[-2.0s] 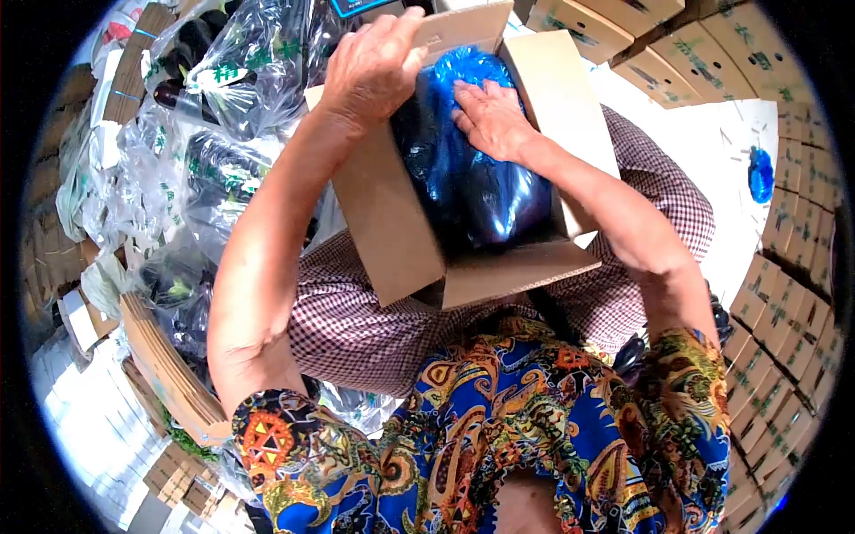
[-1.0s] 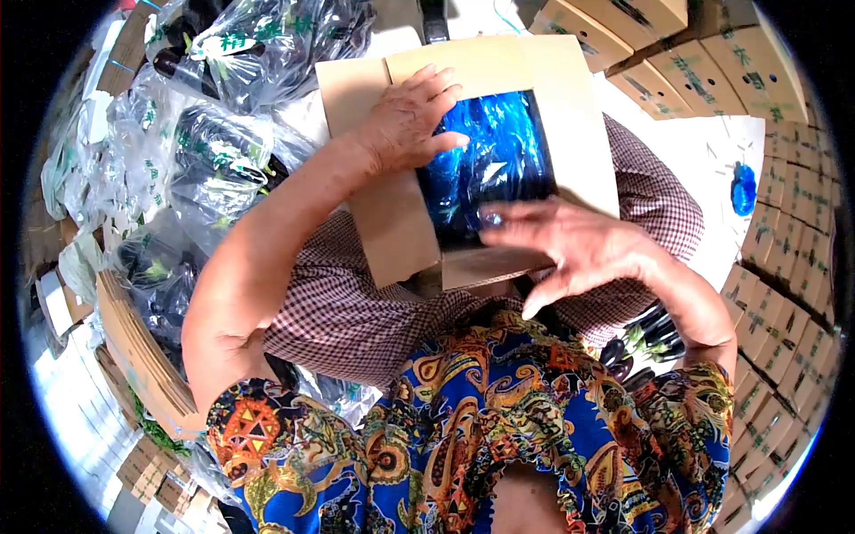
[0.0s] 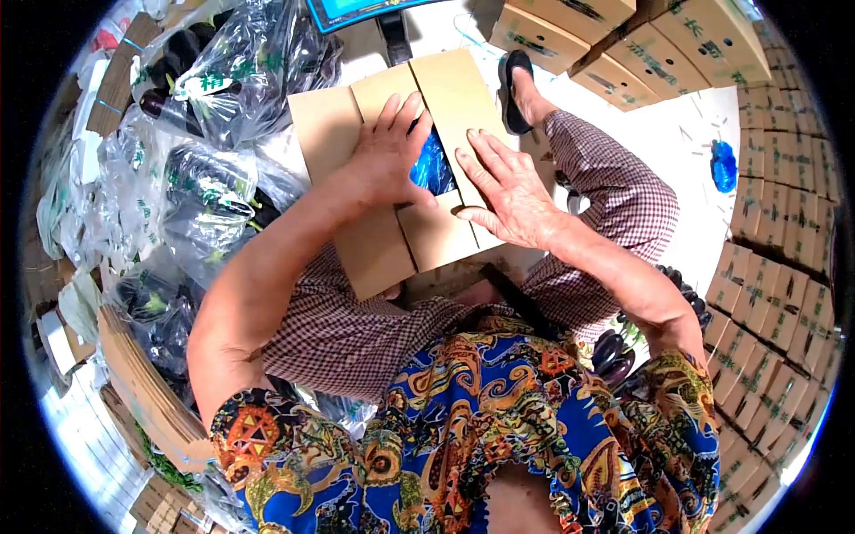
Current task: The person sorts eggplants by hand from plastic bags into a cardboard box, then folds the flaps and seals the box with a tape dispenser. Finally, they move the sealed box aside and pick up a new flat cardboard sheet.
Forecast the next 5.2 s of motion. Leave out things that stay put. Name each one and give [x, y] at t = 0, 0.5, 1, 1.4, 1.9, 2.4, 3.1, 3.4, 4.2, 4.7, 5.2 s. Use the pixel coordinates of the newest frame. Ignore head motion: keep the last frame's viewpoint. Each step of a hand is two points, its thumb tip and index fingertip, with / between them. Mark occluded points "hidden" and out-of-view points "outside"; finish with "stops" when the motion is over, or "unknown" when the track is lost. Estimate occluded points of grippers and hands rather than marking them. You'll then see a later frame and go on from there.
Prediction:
cardboard box of eggplants: [407, 171] [435, 160] [453, 136] [451, 137] [460, 129] [460, 136] [464, 139] [467, 135] [453, 142] stops
yellow tape dispenser: hidden hidden hidden hidden hidden [593, 178] [592, 200] [579, 204] [645, 74] [597, 51] [503, 60]
left hand: [422, 192]/[426, 114] [369, 75]/[372, 63] [460, 74]/[436, 28] [465, 70]/[462, 34] [451, 53]/[446, 32] [464, 53]/[459, 32] [467, 42]/[460, 33] [468, 44]/[463, 35] [600, 100]/[603, 58] [573, 5]/[553, 31] [436, 40]/[433, 55]
right hand: [463, 217]/[467, 152] [485, 229]/[487, 155] [479, 182]/[472, 142] [480, 181]/[478, 137] [674, 175]/[673, 163] [502, 80]/[514, 31] [604, 200]/[608, 182] [600, 210]/[606, 198] [656, 119]/[647, 77] [576, 113]/[595, 59] [515, 111]/[532, 47]

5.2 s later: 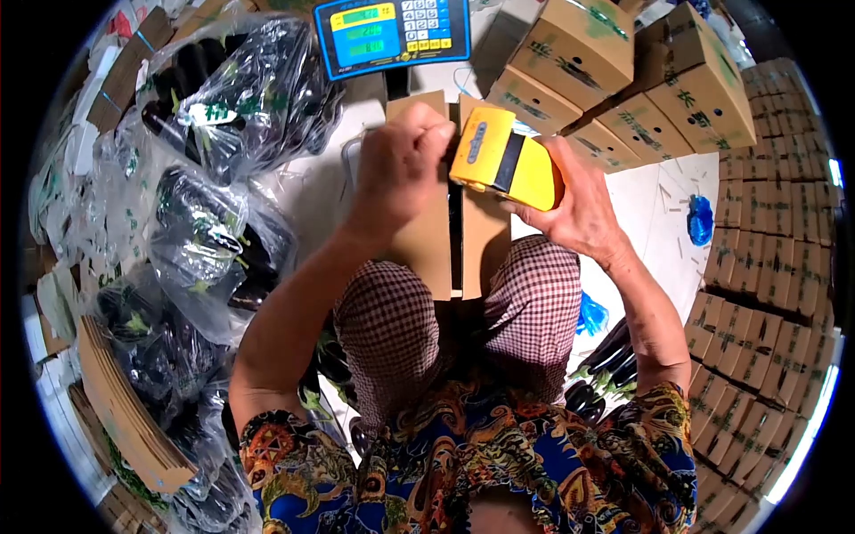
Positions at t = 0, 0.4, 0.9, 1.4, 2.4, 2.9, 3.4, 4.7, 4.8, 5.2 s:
cardboard box of eggplants: [444, 214] [444, 214] [444, 214] [439, 201] [447, 193] [450, 189] [458, 175] [404, 180] [402, 181] [419, 175]
yellow tape dispenser: [505, 160] [455, 175] [454, 179] [465, 188] [454, 184] [491, 191] [538, 205] [399, 163] [444, 169] [520, 205]
left hand: [445, 129]/[440, 140] [295, 169]/[305, 177] [315, 177]/[314, 185] [379, 195]/[379, 188] [454, 132]/[456, 95] [451, 123]/[443, 111] [448, 109]/[450, 87] [364, 152]/[359, 139] [358, 148]/[353, 144] [360, 146]/[358, 149]
right hand: [508, 206]/[532, 144] [481, 196]/[486, 156] [487, 193]/[477, 157] [490, 202]/[477, 162] [491, 195]/[489, 163] [535, 201]/[525, 175] [546, 217]/[551, 197] [442, 175]/[439, 150] [479, 187]/[480, 159] [528, 220]/[538, 198]

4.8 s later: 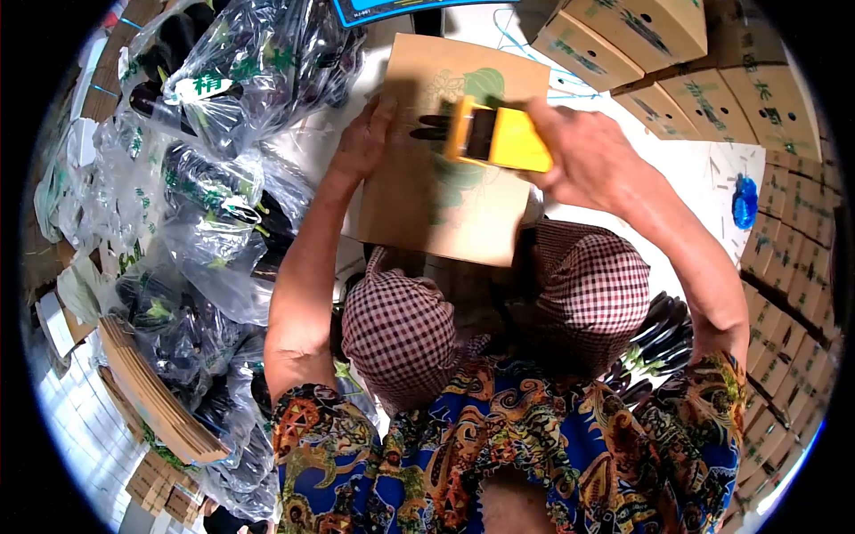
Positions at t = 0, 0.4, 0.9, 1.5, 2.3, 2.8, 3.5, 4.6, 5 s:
cardboard box of eggplants: [448, 154] [449, 153] [466, 165] [447, 164] [413, 151] [408, 152] [495, 163] [467, 164] [481, 172]
yellow tape dispenser: [498, 136] [578, 175] [578, 186] [431, 129] [561, 172] [545, 172] [661, 104] [636, 120] [619, 160]
left hand: [387, 104]/[379, 97] [390, 101]/[386, 103] [404, 106]/[431, 117] [394, 110]/[406, 98] [364, 101]/[365, 108] [365, 101]/[366, 108] [524, 172]/[541, 108] [346, 123]/[350, 122] [368, 72]/[387, 78]
right hand: [541, 160]/[542, 126] [586, 194]/[597, 169] [579, 194]/[595, 176] [481, 156]/[480, 108] [563, 191]/[578, 164] [567, 188]/[570, 166] [679, 90]/[652, 90] [664, 115]/[616, 94] [629, 159]/[615, 137]

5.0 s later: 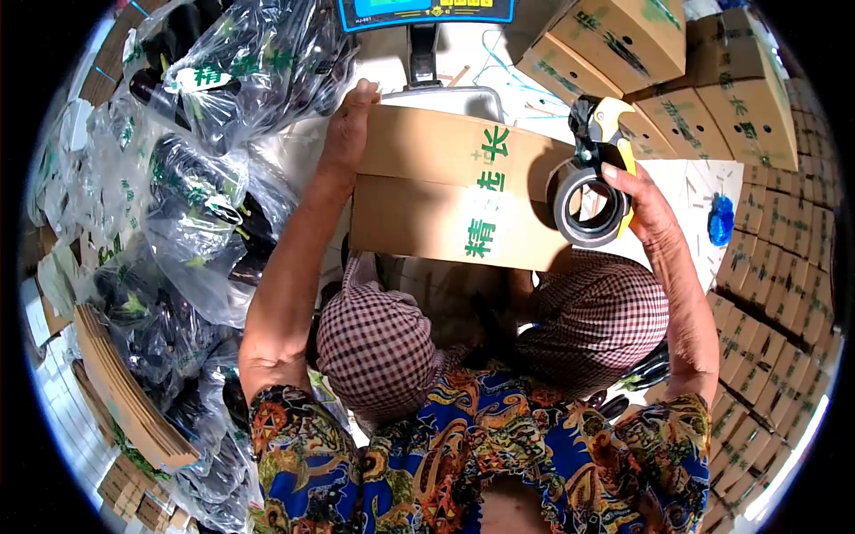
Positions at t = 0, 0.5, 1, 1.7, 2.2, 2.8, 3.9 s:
cardboard box of eggplants: [461, 187] [487, 189] [487, 189] [487, 189] [487, 189] [485, 188] [472, 191]
yellow tape dispenser: [594, 171] [549, 151] [500, 162] [462, 168] [445, 172] [449, 173] [442, 169]
left hand: [362, 78]/[378, 86] [448, 99]/[479, 113] [431, 140]/[456, 146] [282, 161]/[291, 164] [357, 164]/[361, 165] [374, 156]/[382, 152] [408, 108]/[395, 83]
right hand: [604, 168]/[592, 151] [547, 209]/[553, 136] [497, 220]/[529, 154] [484, 210]/[503, 151] [467, 205]/[476, 153] [471, 200]/[474, 147] [476, 189]/[489, 155]

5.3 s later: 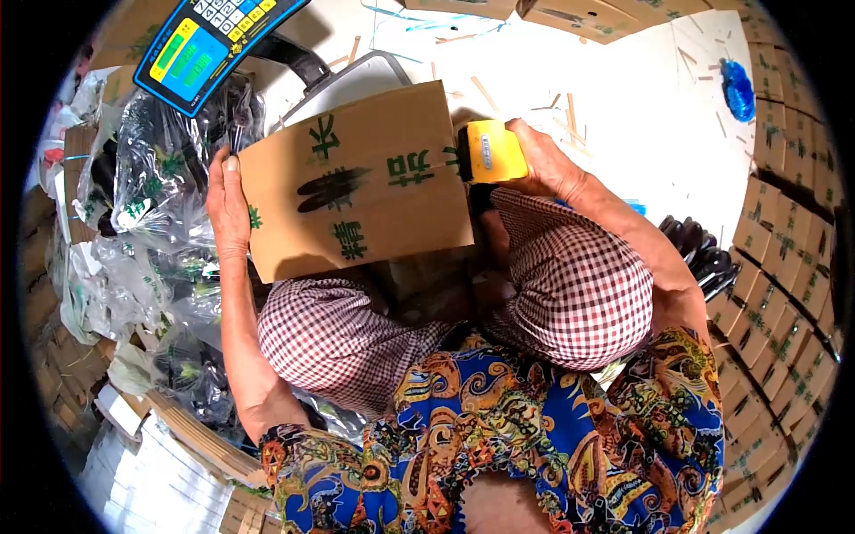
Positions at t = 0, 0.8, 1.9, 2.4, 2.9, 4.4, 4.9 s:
cardboard box of eggplants: [354, 183] [357, 185] [350, 186] [353, 187] [395, 147] hidden hidden
yellow tape dispenser: [492, 152] [519, 131] [510, 151] stops
left hand: [230, 159]/[226, 147] [232, 161]/[236, 154] [235, 206]/[262, 178] [242, 229]/[263, 207] [219, 168]/[242, 144] unknown
right hand: [492, 160]/[502, 136] [495, 144]/[481, 118] [470, 98]/[433, 110] [565, 152]/[528, 158] [610, 146]/[565, 144] unknown

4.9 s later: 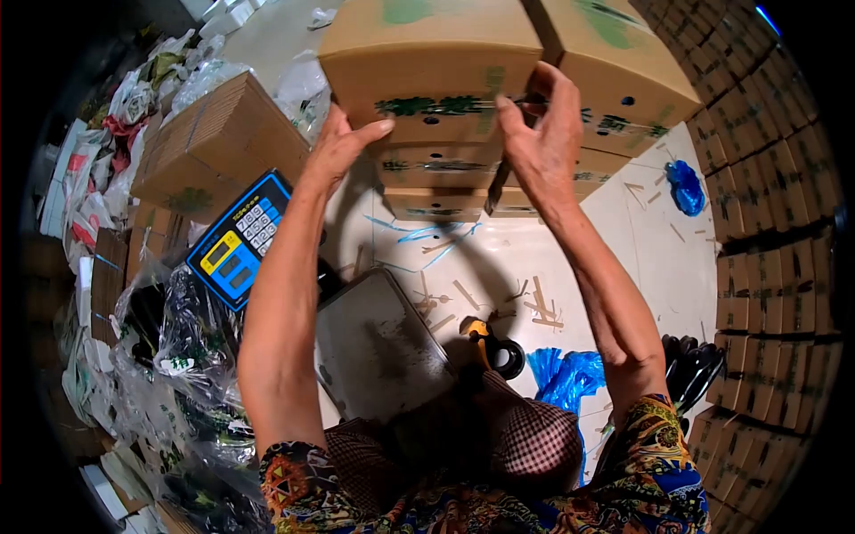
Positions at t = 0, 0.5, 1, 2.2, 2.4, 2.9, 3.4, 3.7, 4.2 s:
cardboard box of eggplants: [430, 73] [294, 274] stops
blue plastic strap: hidden hidden outside outside outside outside [213, 524] [196, 502] [205, 507]
left hand: [392, 121]/[368, 84] [398, 217]/[381, 192] outside outside outside outside [258, 519]/[241, 515] [206, 506]/[201, 502] outside
right hand: [504, 101]/[537, 67] [490, 179]/[503, 142] [398, 350]/[393, 328] [370, 435]/[357, 429] [382, 424]/[365, 430] [384, 436]/[370, 436] [388, 438]/[376, 438] [390, 417]/[385, 418] [375, 392]/[378, 402]

